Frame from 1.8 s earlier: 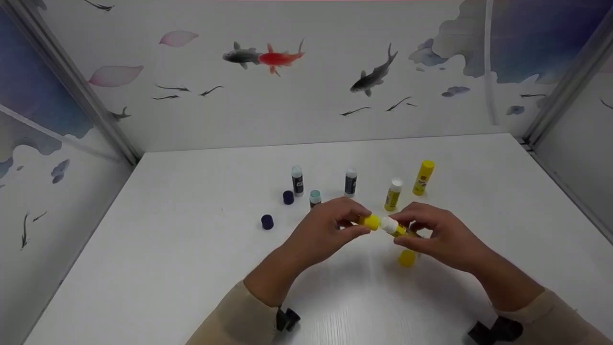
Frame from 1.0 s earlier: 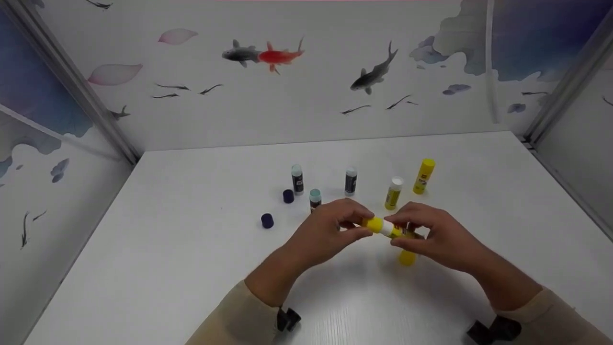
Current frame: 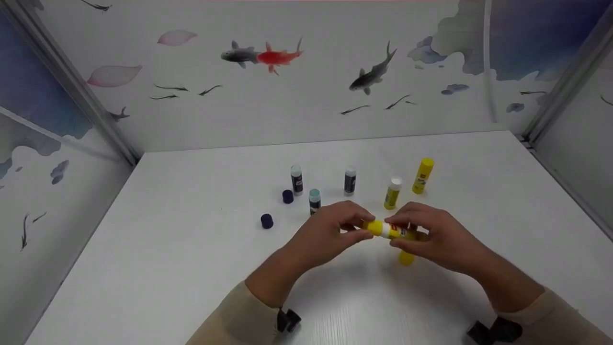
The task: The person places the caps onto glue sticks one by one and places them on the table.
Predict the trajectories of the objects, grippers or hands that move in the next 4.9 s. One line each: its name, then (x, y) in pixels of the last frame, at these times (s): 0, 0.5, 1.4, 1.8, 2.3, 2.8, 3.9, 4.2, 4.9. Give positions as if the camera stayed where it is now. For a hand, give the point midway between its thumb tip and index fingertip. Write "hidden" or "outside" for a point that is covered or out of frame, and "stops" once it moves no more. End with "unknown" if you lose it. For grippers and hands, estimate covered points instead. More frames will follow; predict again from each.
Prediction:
yellow glue stick: (399, 233) (400, 234) (400, 235) (400, 236) (399, 236) (401, 237) (401, 236) (402, 235) (416, 226)
yellow cap: (375, 228) (377, 230) (380, 232) (380, 234) (380, 234) (382, 235) (382, 234) (383, 233) (394, 221)

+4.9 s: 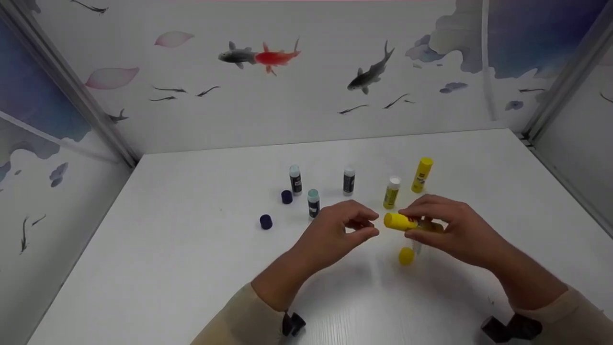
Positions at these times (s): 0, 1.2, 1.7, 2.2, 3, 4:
yellow glue stick: (415, 225) (453, 176) (446, 173) (441, 175) (435, 178) (434, 177)
yellow cap: (393, 220) (453, 156) (452, 155) (448, 159) (442, 164) (440, 163)
left hand: (383, 227) (409, 238) (413, 245) (419, 251) (420, 259) (421, 261)
right hand: (405, 227) (453, 167) (450, 165) (446, 167) (441, 172) (439, 172)

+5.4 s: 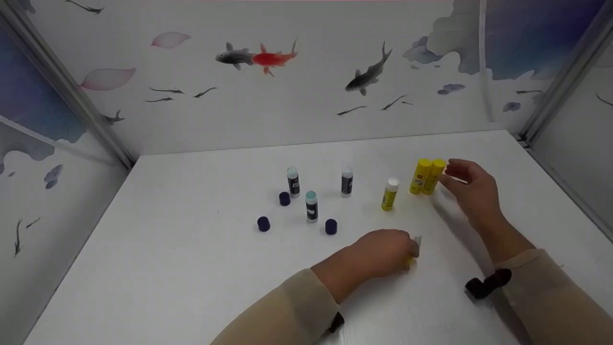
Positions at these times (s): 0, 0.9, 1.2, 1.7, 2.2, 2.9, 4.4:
yellow cap: (410, 261) (403, 259) (401, 259) (392, 257) (385, 254) (380, 252) (377, 246)
left hand: (417, 263) (413, 264) (411, 265) (401, 260) (397, 257) (389, 255) (386, 250)
right hand: (445, 168) (433, 166) (418, 169) (400, 180) (397, 182) (394, 187) (393, 191)

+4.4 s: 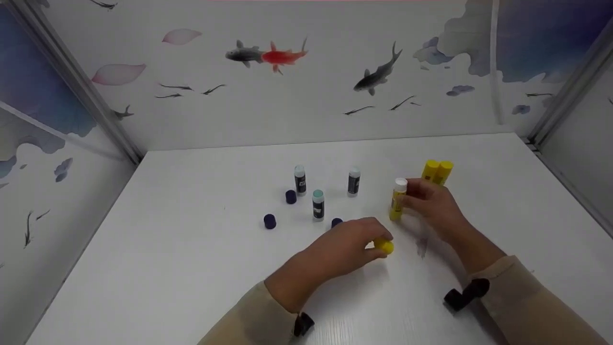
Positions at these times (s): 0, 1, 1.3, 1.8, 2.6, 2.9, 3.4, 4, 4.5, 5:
yellow glue stick: (397, 200) (396, 208) (395, 214) (391, 220) (391, 225) (392, 225) (394, 226) stops
yellow cap: (384, 246) (378, 231) (373, 221) (370, 214) (372, 215) (372, 216) (374, 219) (374, 219) (377, 220) (381, 221)
left hand: (393, 250) (386, 233) (382, 226) (377, 219) (379, 221) (379, 222) (380, 223) (380, 223) (382, 225) (385, 225)
right hand: (400, 192) (394, 203) (392, 210) (387, 217) (384, 226) (383, 226) (385, 227) stops

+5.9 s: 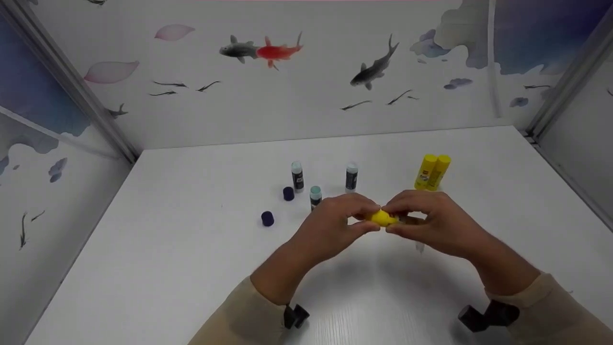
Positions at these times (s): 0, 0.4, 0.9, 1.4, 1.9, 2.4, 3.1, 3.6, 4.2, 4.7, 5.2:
yellow glue stick: (397, 220) (397, 220) (398, 220) (397, 218) (402, 215) (416, 203) (455, 176) (469, 167) (471, 167) (470, 166) (463, 169)
yellow cap: (379, 218) (380, 218) (379, 216) (378, 211) (384, 207) (402, 193) (452, 156) (471, 147) (474, 147) (475, 148) (471, 153)
left hand: (385, 221) (385, 222) (385, 219) (379, 214) (371, 208) (361, 206) (356, 210) (353, 214) (351, 219) (348, 224) (345, 226)
right hand: (388, 224) (386, 224) (385, 222) (389, 221) (395, 216) (409, 203) (451, 167) (469, 157) (472, 156) (472, 157) (465, 161)

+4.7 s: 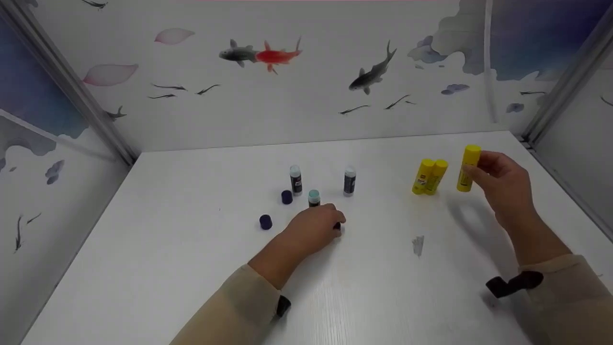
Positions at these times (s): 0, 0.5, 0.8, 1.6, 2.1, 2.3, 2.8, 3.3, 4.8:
yellow glue stick: (467, 171) (461, 173) (455, 179) (450, 182) (448, 180) (448, 180) (448, 181) (449, 180) hidden
yellow cap: (472, 152) (468, 158) (463, 164) (456, 168) stops
right hand: (469, 162) (462, 165) (457, 171) (452, 174) (451, 174) (451, 173) (453, 171) (466, 159) (418, 162)

